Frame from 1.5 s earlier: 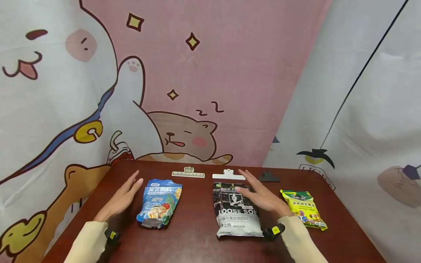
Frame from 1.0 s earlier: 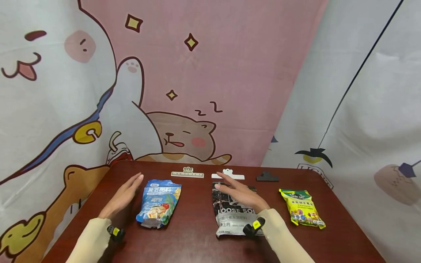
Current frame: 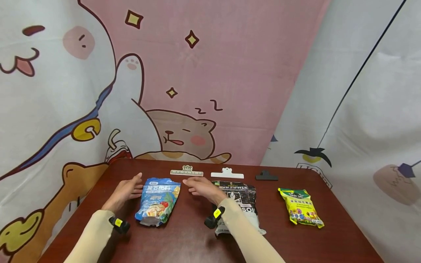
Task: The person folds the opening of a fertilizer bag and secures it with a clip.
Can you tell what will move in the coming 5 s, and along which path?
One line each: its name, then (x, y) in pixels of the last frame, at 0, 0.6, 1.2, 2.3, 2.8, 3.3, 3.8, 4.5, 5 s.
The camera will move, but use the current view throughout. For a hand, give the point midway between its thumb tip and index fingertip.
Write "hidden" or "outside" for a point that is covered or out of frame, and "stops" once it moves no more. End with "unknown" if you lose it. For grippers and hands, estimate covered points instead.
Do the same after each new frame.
blue fertilizer bag: (158, 201) (158, 201) (158, 202) (160, 198) (163, 197) (170, 196) (170, 197) (170, 199) (170, 201)
left hand: (145, 179) (147, 187) (148, 189) (148, 180) (149, 178) (154, 179) (154, 185) stops
right hand: (189, 181) (183, 186) (183, 189) (184, 180) (187, 177) (195, 179) (194, 182) (188, 184) (188, 186)

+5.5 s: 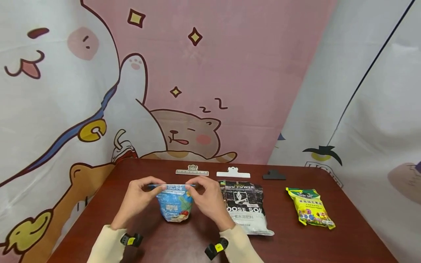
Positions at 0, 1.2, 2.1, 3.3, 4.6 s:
right hand: (189, 186) (176, 187) (180, 190) (185, 190) (194, 187)

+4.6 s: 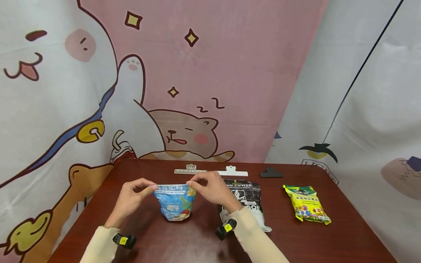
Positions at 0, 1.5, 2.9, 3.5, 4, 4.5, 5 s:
piano-key patterned clip: (191, 171) (191, 171) (188, 171) (189, 166) (189, 162) stops
right hand: (192, 186) (194, 168) (194, 167) (195, 163) (194, 163) (192, 162) (194, 159)

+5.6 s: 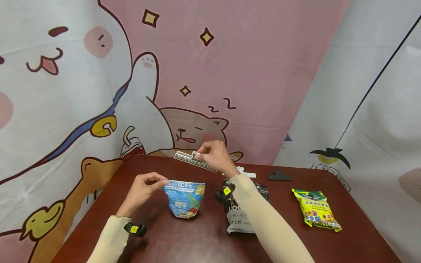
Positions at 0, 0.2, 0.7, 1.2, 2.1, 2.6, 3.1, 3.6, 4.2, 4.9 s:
piano-key patterned clip: (195, 160) (192, 160) (185, 165) (181, 172) (178, 178) (178, 179) stops
right hand: (201, 157) (198, 157) (191, 161) (185, 167) (181, 174) (183, 175) (183, 176) stops

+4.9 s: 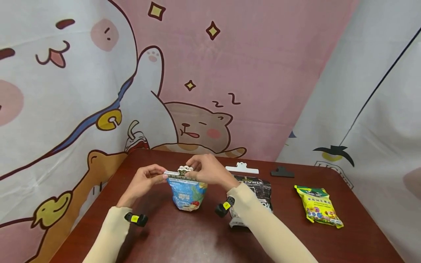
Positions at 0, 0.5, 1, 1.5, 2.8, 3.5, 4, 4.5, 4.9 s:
blue fertilizer bag: (187, 193) (188, 194) (188, 194) (188, 193) (193, 183) (191, 187) stops
piano-key patterned clip: (185, 175) (185, 176) (186, 175) (187, 173) (193, 160) (193, 168) (193, 170) stops
left hand: (171, 175) (171, 176) (172, 175) (173, 172) (181, 162) (182, 170) (182, 173) (182, 173) (182, 163)
right hand: (190, 172) (200, 175) (206, 181) (208, 176) (212, 163) (211, 172) (211, 175) (213, 176) (222, 169)

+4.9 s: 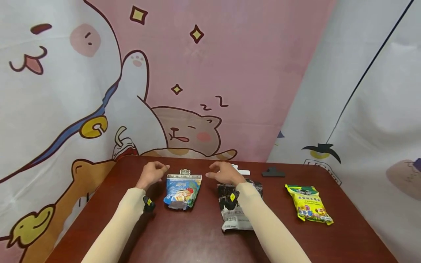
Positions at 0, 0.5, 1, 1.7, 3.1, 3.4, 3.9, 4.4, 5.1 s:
black and white fertilizer bag: (241, 205) (241, 205) (241, 205) (241, 205) (242, 204) (242, 203) (242, 200) (242, 194) (242, 185)
left hand: (172, 168) (184, 164) (205, 165) (227, 176) (224, 181) (224, 181) (225, 178) (225, 172) (225, 167)
right hand: (212, 172) (225, 171) (244, 173) (262, 175) (265, 187) (265, 186) (263, 181) (265, 173) (268, 169)

